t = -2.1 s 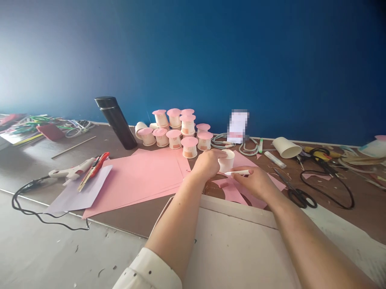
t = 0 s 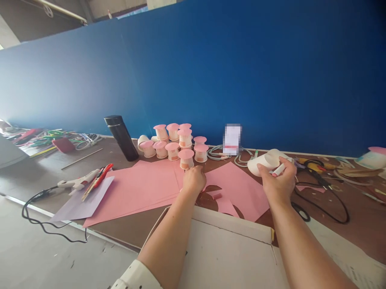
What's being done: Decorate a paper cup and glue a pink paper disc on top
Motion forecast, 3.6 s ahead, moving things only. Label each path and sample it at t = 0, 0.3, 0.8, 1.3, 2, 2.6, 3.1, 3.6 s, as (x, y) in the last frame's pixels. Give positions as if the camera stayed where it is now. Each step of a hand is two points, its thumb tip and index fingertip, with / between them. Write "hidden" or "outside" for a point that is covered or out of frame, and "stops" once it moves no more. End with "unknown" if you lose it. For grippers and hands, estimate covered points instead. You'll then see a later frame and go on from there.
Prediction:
white marker pen: (279, 169) (282, 168) (271, 169) (272, 168) (252, 170) (250, 171) (247, 172) (245, 172)
left hand: (200, 172)/(203, 169) (199, 175)/(201, 171) (199, 176)/(200, 173) (199, 176)/(200, 171) (218, 199)/(217, 198) (225, 185)/(225, 182) (226, 183)/(229, 183) (227, 184)/(230, 184)
right hand: (257, 165)/(278, 157) (262, 168)/(280, 158) (257, 168)/(269, 159) (256, 166)/(271, 157) (241, 167)/(238, 170) (240, 166)/(242, 181) (238, 167)/(238, 181) (239, 167)/(234, 173)

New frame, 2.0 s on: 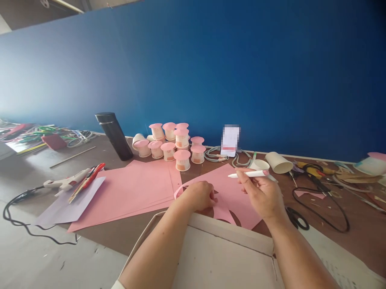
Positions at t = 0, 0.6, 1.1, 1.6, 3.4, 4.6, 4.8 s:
white marker pen: (250, 174) (248, 176) (245, 176) (243, 176) (288, 186) stops
black-handled scissors: (294, 216) (294, 216) (294, 216) (294, 216) hidden (249, 166) (240, 167)
pink paper sheet with cutouts: (232, 195) (232, 195) (232, 195) (232, 195) (232, 195) (227, 190) (224, 190)
left hand: (214, 204)/(213, 202) (222, 189)/(222, 186) (223, 187)/(226, 186) (223, 188)/(227, 188) (204, 176)/(207, 178) (216, 173)/(208, 170) (213, 178)/(212, 180)
right hand: (239, 171)/(236, 173) (238, 170)/(239, 185) (236, 171)/(235, 185) (237, 171)/(231, 176) unknown

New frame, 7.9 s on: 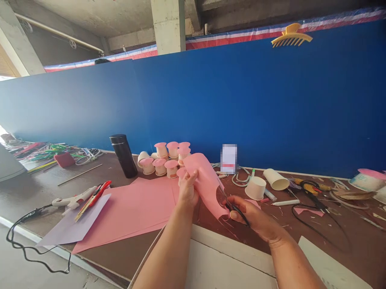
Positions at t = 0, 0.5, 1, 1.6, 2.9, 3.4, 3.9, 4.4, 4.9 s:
black-handled scissors: (231, 206) (231, 202) (229, 200) stops
left hand: (199, 168)/(198, 166) (216, 177)/(213, 179) stops
right hand: (228, 211)/(223, 207) (223, 204)/(222, 196) (220, 199)/(217, 194) stops

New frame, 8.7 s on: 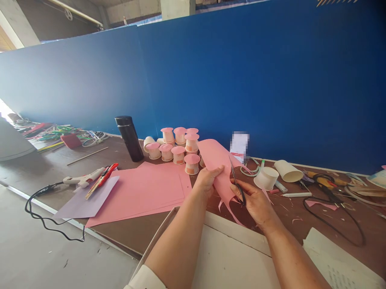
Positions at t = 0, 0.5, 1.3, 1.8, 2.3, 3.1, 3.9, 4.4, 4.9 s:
pink paper sheet with cutouts: (218, 161) (217, 162) (218, 161) (220, 161) (227, 162) (232, 163) stops
right hand: (230, 187)/(228, 180) (230, 187)/(228, 179) (230, 188)/(229, 179) (231, 185)/(228, 180) (230, 186)/(229, 181) (234, 184)/(229, 181) (234, 184)/(229, 187) (234, 185)/(229, 183) (234, 185)/(228, 182)

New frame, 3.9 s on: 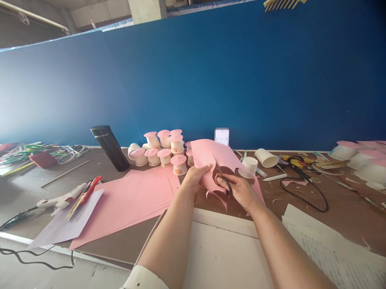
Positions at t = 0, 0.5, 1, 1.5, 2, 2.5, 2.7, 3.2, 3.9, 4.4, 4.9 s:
right hand: (217, 178)/(214, 181) (217, 178)/(214, 177) (217, 178)/(214, 176) (215, 177)/(213, 174) stops

